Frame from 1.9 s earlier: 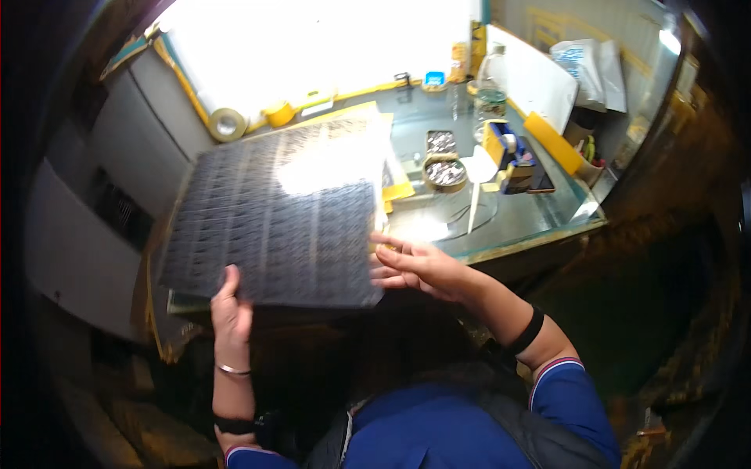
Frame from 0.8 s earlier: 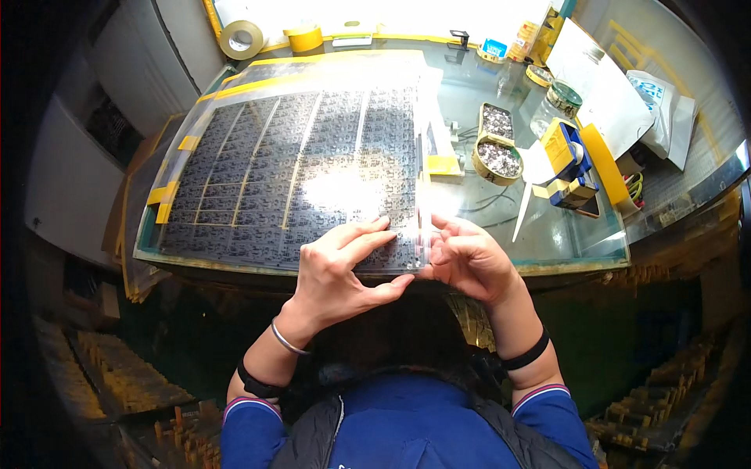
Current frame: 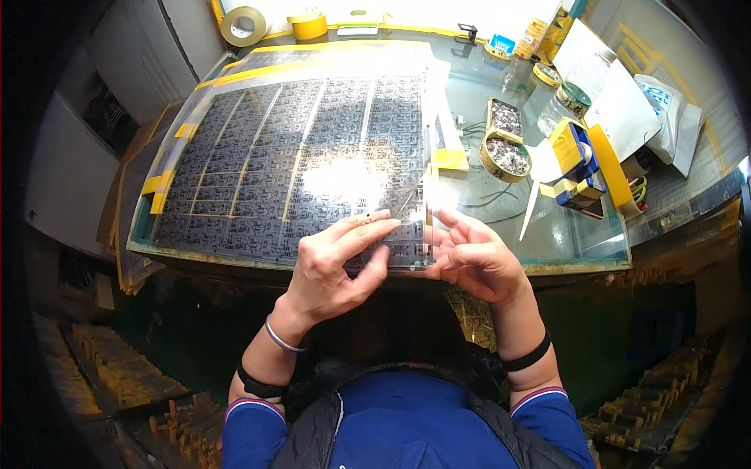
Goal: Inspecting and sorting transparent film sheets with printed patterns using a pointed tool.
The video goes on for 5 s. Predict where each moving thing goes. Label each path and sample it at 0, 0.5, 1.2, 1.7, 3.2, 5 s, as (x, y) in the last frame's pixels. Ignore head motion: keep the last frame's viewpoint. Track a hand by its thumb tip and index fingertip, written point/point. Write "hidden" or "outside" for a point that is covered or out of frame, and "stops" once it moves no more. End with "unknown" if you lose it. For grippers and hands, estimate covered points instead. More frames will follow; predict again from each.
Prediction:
clear film sheet with fine print: (299, 169) (298, 169) (296, 170) (293, 147) (302, 223) (298, 174)
dark patterned film sheets: (296, 175) (294, 175) (292, 176) (289, 163) (295, 228) (292, 194)
left hand: (378, 245)/(393, 225) (401, 267)/(394, 219) (393, 267)/(390, 222) (344, 220)/(358, 200) (284, 368)/(259, 372) (282, 269)/(293, 271)
right hand: (447, 264)/(415, 201) (440, 261)/(414, 198) (436, 268)/(411, 198) (427, 254)/(412, 200) (417, 272)/(394, 242) (513, 187)/(532, 167)

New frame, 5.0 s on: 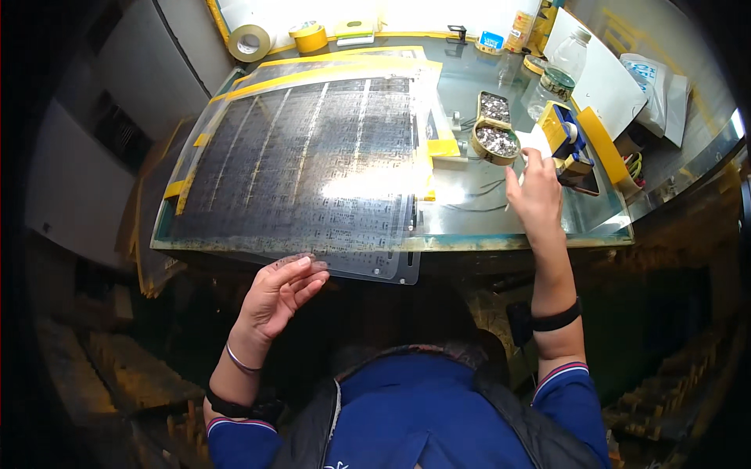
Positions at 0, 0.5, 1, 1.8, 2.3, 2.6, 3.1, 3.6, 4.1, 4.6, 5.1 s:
clear film sheet with fine print: (307, 170) (310, 160) (306, 140) (314, 130) (305, 135) (302, 129) (310, 124) (346, 66) (357, 109) stops
dark patterned film sheets: (303, 188) (310, 167) (306, 147) (306, 147) (306, 147) (306, 147) (306, 147) (306, 147) (306, 147) (306, 147) (295, 145)
white pointed craft knife: hidden (525, 189) (488, 201) (470, 230) (460, 240) (456, 236) (440, 245) (494, 216) (481, 218) (483, 214) (467, 191)
left hand: (296, 254)/(306, 257) (286, 240)/(292, 236) (271, 203)/(280, 203) (336, 206)/(326, 199) (343, 240)/(334, 208) (309, 209)/(311, 170) (296, 189)/(313, 165) (296, 114)/(316, 92) (353, 231)/(355, 182) (340, 234)/(321, 189) (305, 219)/(301, 186)
right hand: (506, 172)/(523, 152) (524, 186)/(528, 164) (484, 197)/(485, 179) (445, 222)/(441, 210) (430, 242)/(432, 227) (423, 238)/(427, 224) (411, 246)/(409, 228) (466, 194)/(469, 179) (450, 202)/(451, 179) (443, 203)/(435, 184) (435, 176)/(416, 167)

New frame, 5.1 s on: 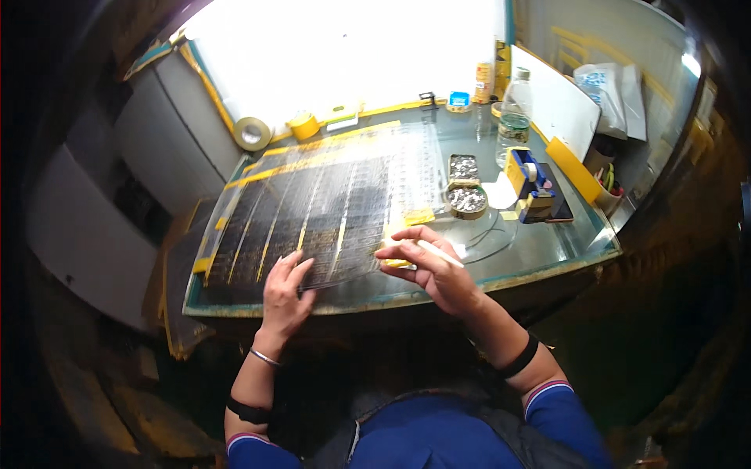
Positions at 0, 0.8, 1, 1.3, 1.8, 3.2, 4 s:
dark patterned film sheets: (299, 229) (115, 222) (163, 172) (320, 236) stops
white pointed craft knife: (434, 250) (501, 244) (500, 244) (503, 243) (495, 268) (463, 314) (459, 320)
left hand: (315, 288)/(309, 261) (53, 255)/(47, 272) (159, 264)/(150, 254) (324, 311)/(331, 283) (400, 337)/(399, 311) (404, 318)/(404, 290) (409, 312)/(402, 295)
right hand: (408, 242)/(394, 236) (485, 217)/(468, 222) (484, 217)/(466, 222) (484, 217)/(467, 224) (489, 250)/(463, 243) (437, 308)/(433, 298) (436, 312)/(429, 305)

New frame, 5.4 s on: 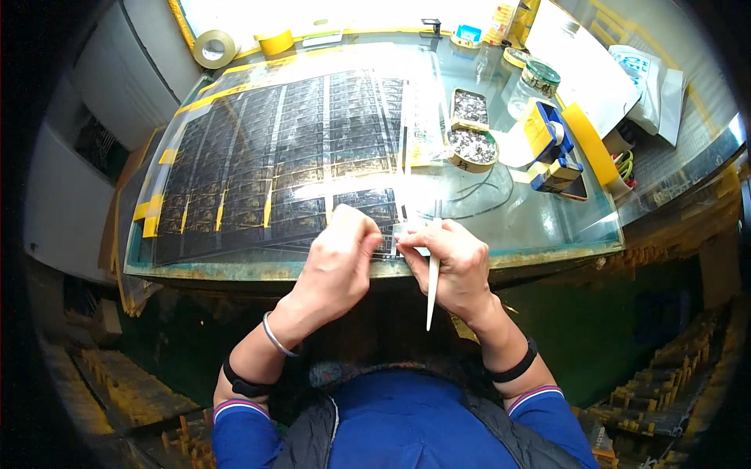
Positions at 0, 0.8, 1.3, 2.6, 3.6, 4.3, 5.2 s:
white pointed craft knife: (433, 276) (440, 262) (441, 248) (433, 256) (434, 260) (446, 252) (595, 293)
small taped metal pin: (395, 238) (381, 232) (390, 231) (386, 238) (386, 240) (369, 229) (329, 198)
left hand: (377, 240)/(373, 238) (374, 234)/(375, 233) (376, 241)/(379, 233) (382, 244)/(386, 236) (381, 246)/(384, 242) (357, 224)/(366, 228) (325, 202)/(329, 229)
right hand: (407, 248)/(407, 240) (391, 240)/(395, 223) (396, 230)/(411, 216) (390, 245)/(405, 236) (390, 247)/(421, 251) (397, 241)/(429, 246) (596, 268)/(600, 277)

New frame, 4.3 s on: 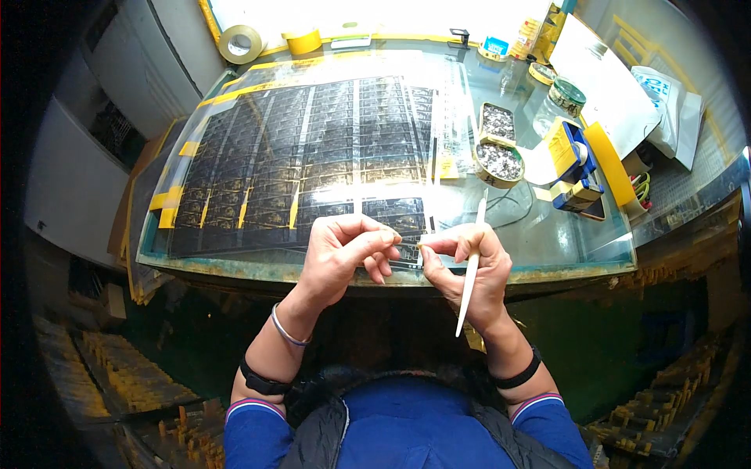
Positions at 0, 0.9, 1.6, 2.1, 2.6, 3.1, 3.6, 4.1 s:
white pointed craft knife: (472, 265) (606, 312) (532, 254) (530, 253) (530, 252) (543, 256) (532, 289) (493, 301)
small taped metal pin: (398, 238) (361, 204) (418, 187) (496, 149) hidden hidden hidden hidden
left hand: (387, 232)/(395, 237) (357, 208)/(358, 235) (418, 192)/(416, 193) (487, 149)/(490, 144) (490, 175)/(498, 176) (506, 203)/(511, 199) (379, 300)/(387, 263) (413, 290)/(414, 257)
right hand: (424, 251)/(456, 258) (608, 288)/(612, 296) (501, 231)/(505, 233) (504, 228)/(510, 232) (505, 227)/(512, 229) (519, 227)/(525, 231) (508, 261)/(504, 230) (455, 284)/(459, 275)

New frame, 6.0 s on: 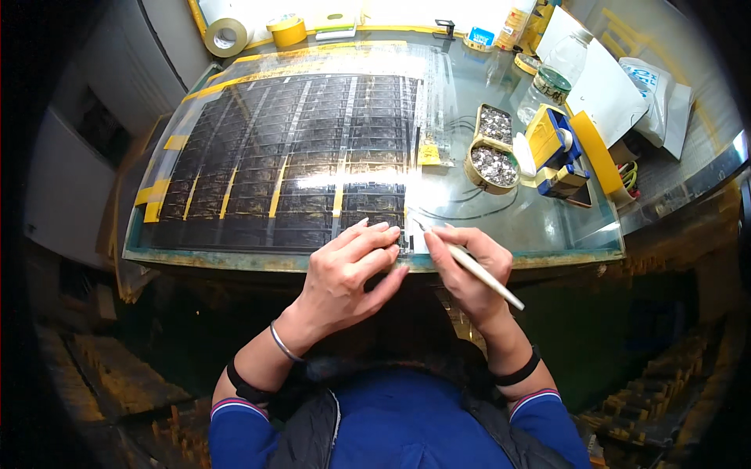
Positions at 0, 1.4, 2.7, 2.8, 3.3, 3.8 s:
white pointed craft knife: (472, 265) (472, 281) (474, 282) (474, 283) (472, 286) (470, 290)
small taped metal pin: (402, 256) (407, 235) (417, 248) (417, 248) (414, 253) (412, 255)
left hand: (399, 271)/(395, 252) (401, 236)/(406, 237) (410, 259)/(418, 243) (411, 260)/(419, 242) (410, 263)/(416, 247) (410, 264)/(416, 248)
right hand: (436, 236)/(439, 228) (420, 248)/(428, 232) (423, 259)/(449, 245) (423, 260)/(448, 246) (420, 262)/(447, 257) (419, 266)/(444, 264)

